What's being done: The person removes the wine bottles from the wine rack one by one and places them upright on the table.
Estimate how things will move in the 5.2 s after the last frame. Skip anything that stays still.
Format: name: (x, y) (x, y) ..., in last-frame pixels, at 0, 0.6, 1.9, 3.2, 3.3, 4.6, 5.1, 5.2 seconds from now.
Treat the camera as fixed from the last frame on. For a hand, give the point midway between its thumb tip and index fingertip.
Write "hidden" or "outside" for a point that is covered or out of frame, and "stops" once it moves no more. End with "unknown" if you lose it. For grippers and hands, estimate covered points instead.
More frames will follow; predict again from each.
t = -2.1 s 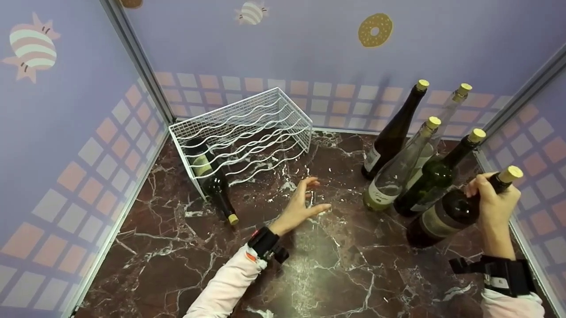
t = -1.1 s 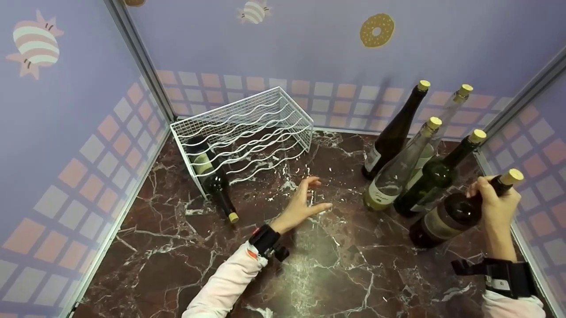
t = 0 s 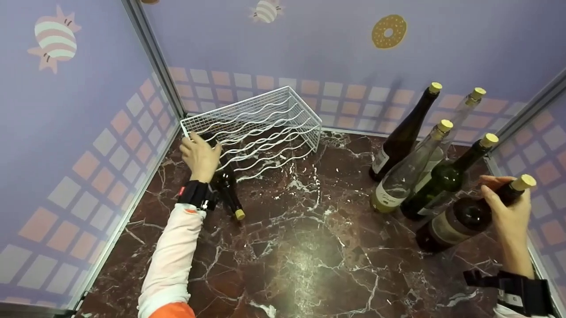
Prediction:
dark green wine bottle with pale label: (222, 181) (222, 181) (222, 181) (216, 169) (216, 169) (227, 175) (243, 182) (248, 184)
left hand: (205, 135) (191, 147) stops
right hand: (486, 178) (523, 177) (286, 156) (227, 194) (225, 196) (246, 198) (272, 197) (278, 198)

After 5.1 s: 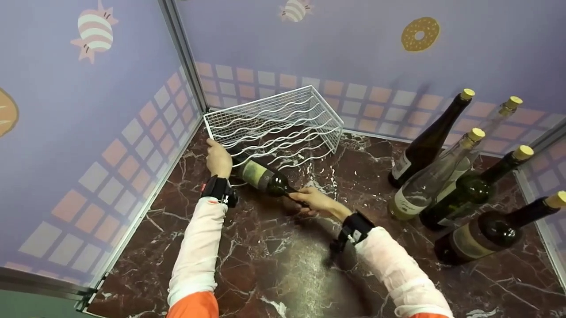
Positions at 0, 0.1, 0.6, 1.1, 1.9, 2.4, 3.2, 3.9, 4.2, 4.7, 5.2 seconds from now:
dark green wine bottle with pale label: (264, 178) (268, 181) (286, 188) (314, 192) (338, 193) (344, 190) (345, 193) (340, 186) (339, 182) (343, 182) (349, 186)
left hand: (212, 143) (212, 143) (212, 143) (212, 143) (218, 136) (323, 175) (340, 193) (334, 185) (333, 183) (339, 183) (347, 188)
right hand: (289, 196) (295, 197) (323, 201) (354, 196) (379, 189) (382, 187) (378, 189) (363, 144) (378, 120) (358, 144) (349, 149)

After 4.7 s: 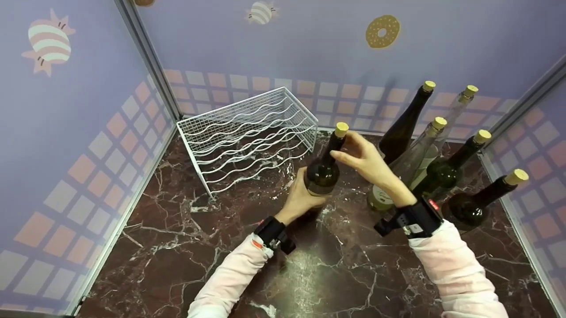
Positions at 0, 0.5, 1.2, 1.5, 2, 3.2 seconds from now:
dark green wine bottle with pale label: (321, 178) (327, 182) (342, 188) (359, 189) (384, 200) hidden
left hand: (318, 180) (326, 184) (339, 184) (336, 185) (322, 183) unknown
right hand: (331, 141) (324, 146) (345, 145) (363, 146) (395, 155) unknown

